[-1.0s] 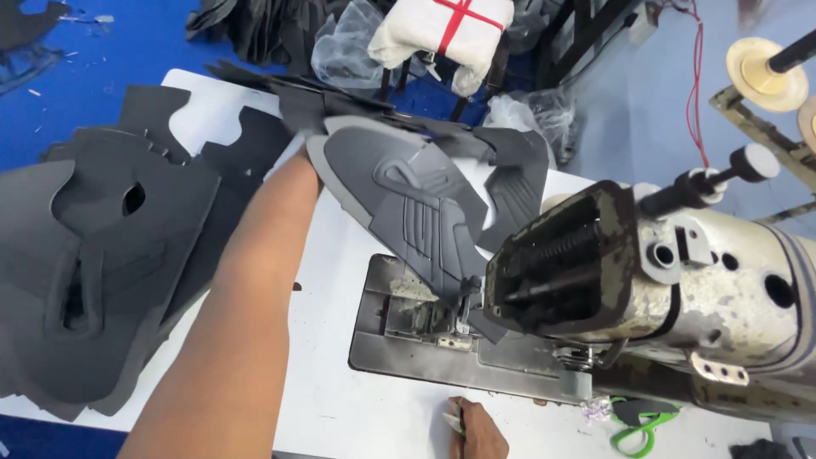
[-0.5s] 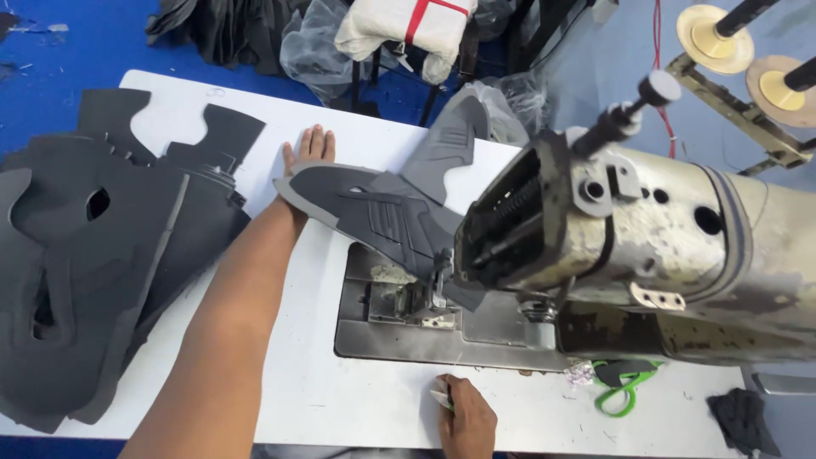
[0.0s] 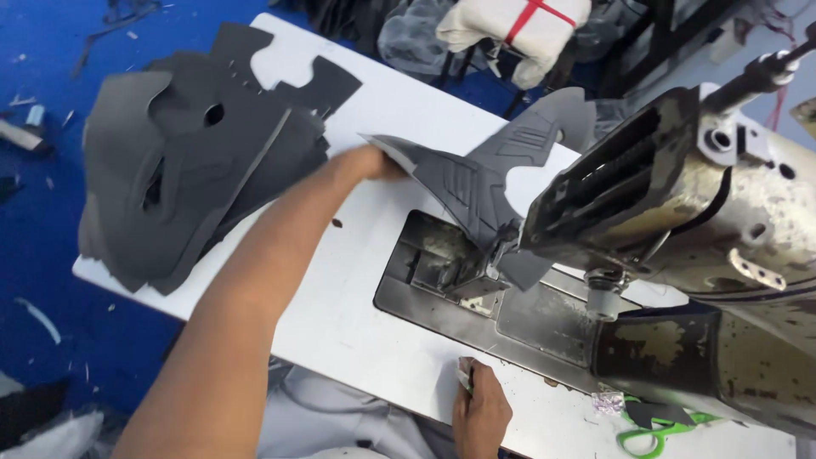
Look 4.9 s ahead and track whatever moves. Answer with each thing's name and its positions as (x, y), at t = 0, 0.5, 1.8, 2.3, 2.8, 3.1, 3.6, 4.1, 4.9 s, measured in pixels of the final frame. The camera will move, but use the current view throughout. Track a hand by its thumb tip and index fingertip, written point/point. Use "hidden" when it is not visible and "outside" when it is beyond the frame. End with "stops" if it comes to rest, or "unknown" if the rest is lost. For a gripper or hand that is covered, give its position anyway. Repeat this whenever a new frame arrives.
small thread snips: (465, 379) (476, 383) (463, 371) (444, 378) (424, 384) (413, 388) (394, 382) (392, 377) (401, 388)
clear plastic bag: hidden (241, 379) (241, 379) (241, 379) (241, 379) (241, 379) (229, 369) (235, 409) hidden
left hand: (420, 200)/(404, 156) (360, 337)/(355, 292) (221, 422)/(211, 419) (162, 311)/(151, 293) (201, 364)/(189, 372) (220, 380)/(217, 385) (234, 372)/(203, 383) (222, 376)/(216, 377) unknown
right hand: (466, 383)/(470, 361) (475, 381)/(474, 365) (461, 360)/(461, 354) unknown

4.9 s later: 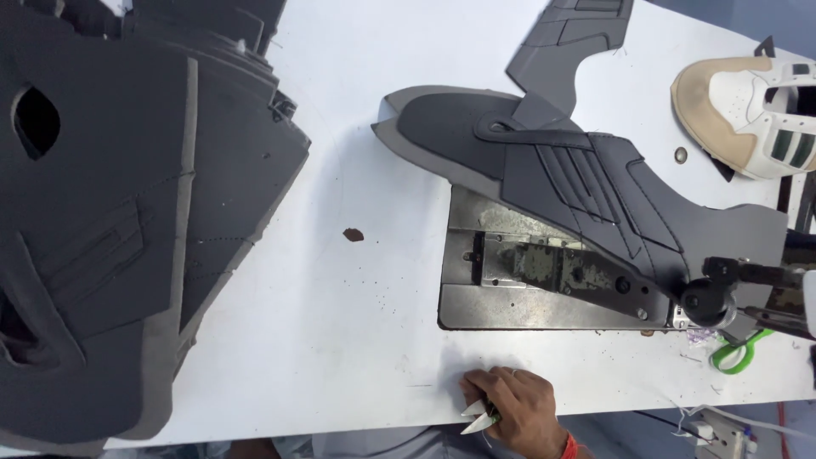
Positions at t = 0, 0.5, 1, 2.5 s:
small thread snips: (482, 416) (483, 416) (481, 399) (563, 357)
clear plastic bag: hidden hidden (240, 415) outside
right hand: (464, 388)/(476, 377) (466, 390)/(474, 376) (472, 401)/(469, 377) (556, 365)/(575, 350)

